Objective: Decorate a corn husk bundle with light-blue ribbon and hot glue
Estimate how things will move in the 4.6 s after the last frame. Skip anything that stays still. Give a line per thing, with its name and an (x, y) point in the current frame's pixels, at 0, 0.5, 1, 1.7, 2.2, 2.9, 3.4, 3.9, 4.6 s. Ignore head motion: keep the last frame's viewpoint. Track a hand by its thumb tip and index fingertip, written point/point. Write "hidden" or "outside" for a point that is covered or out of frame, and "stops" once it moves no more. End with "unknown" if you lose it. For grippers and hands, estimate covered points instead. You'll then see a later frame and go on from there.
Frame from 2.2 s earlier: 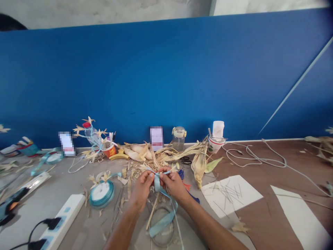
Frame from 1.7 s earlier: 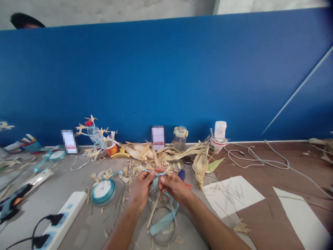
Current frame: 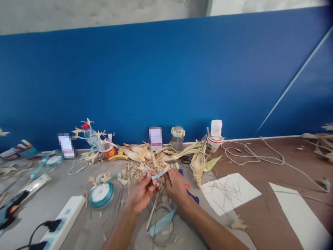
forked corn husk flower stem: (156, 176) (157, 175) (155, 174) (155, 173) (158, 181) (150, 171) (138, 168) (154, 174) (155, 174)
light-blue ribbon strip: (167, 217) (167, 218) (166, 219) (166, 218) (170, 210) (163, 183) (166, 175) (173, 202) (169, 202)
left hand: (152, 174)/(153, 174) (158, 179)/(156, 172) (155, 177)/(153, 171) (153, 174)/(153, 175) (157, 181)/(159, 173) (149, 172)/(147, 170) (138, 169)/(135, 168) (151, 173)/(149, 169) (154, 173)/(154, 177)
right hand: (166, 173)/(163, 176) (169, 175)/(163, 169) (159, 179)/(156, 182) (162, 176)/(159, 178) (166, 169)/(161, 170) (171, 173)/(163, 170) (172, 175)/(168, 179) (156, 174)/(154, 174) (158, 178)/(157, 178)

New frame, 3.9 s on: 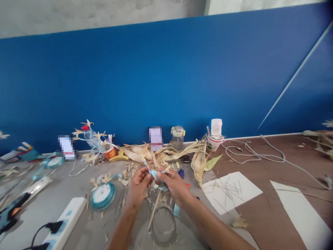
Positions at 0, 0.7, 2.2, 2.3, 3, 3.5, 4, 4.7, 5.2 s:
light-blue ribbon strip: (174, 201) (170, 202) (170, 205) (170, 206) (174, 210) (187, 204) (173, 209) (171, 207) (174, 209)
left hand: (152, 174)/(150, 169) (155, 173)/(155, 177) (157, 175)/(156, 177) (157, 175)/(156, 176) (154, 174)/(155, 174) (150, 171)/(151, 172) (152, 172)/(153, 175) (151, 172)/(153, 171) (164, 181)/(162, 170)
right hand: (157, 174)/(155, 174) (159, 178)/(158, 178) (159, 179)/(160, 176) (160, 179)/(160, 176) (159, 179)/(154, 180) (158, 181)/(153, 182) (159, 177)/(159, 183) (158, 176)/(161, 182) (164, 173)/(161, 177)

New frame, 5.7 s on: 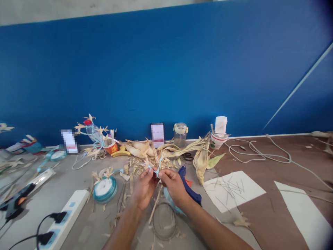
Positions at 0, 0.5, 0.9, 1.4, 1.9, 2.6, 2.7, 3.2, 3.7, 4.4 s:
light-blue ribbon strip: (172, 201) (177, 207) (160, 169) (166, 195) (157, 168) (161, 166) (161, 167) (153, 178) (155, 171) (162, 166)
left hand: (154, 169)/(157, 170) (157, 170)/(159, 168) (156, 171)/(159, 168) (154, 168)/(157, 166) (155, 170)/(156, 171) (160, 172)/(160, 168) (161, 172)/(160, 170) (157, 175)/(157, 176) (158, 171)/(159, 171) (158, 170)/(159, 168)
right hand: (159, 173)/(159, 179) (166, 168)/(164, 172) (159, 174)/(154, 178) (158, 172)/(161, 179) (158, 173)/(156, 179) (163, 171)/(159, 174) (162, 173)/(158, 177) (154, 178)/(157, 184) (158, 173)/(157, 177) (163, 170)/(161, 175)

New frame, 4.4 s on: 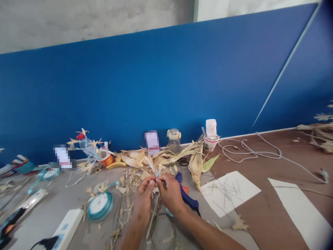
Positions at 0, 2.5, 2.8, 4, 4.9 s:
forked corn husk flower stem: (157, 176) (149, 183) (156, 182) (153, 176) (155, 176)
light-blue ribbon strip: (157, 174) (165, 234) (195, 212) stops
left hand: (153, 180)/(154, 177) (149, 182)/(153, 184) (156, 183)/(155, 178) stops
right hand: (159, 179)/(157, 184) (149, 189)/(150, 196) (156, 184)/(154, 187) stops

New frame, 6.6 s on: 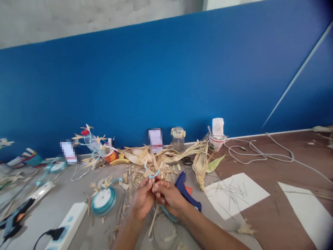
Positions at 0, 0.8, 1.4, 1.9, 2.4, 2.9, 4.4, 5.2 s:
light-blue ribbon strip: (169, 214) (196, 210) (195, 210) (195, 210) (191, 206) (191, 207) (192, 210) (163, 206)

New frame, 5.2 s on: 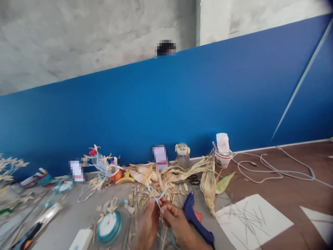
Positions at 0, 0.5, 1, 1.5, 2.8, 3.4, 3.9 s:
forked corn husk flower stem: (157, 199) (157, 200) (157, 201) (159, 200) (165, 195) stops
light-blue ribbon strip: (172, 237) (174, 240) (174, 240) (174, 240) (176, 232) stops
right hand: (160, 209)/(164, 218) (160, 209)/(166, 219) (161, 210)/(166, 219) (161, 208)/(167, 219) (167, 201)/(169, 211) stops

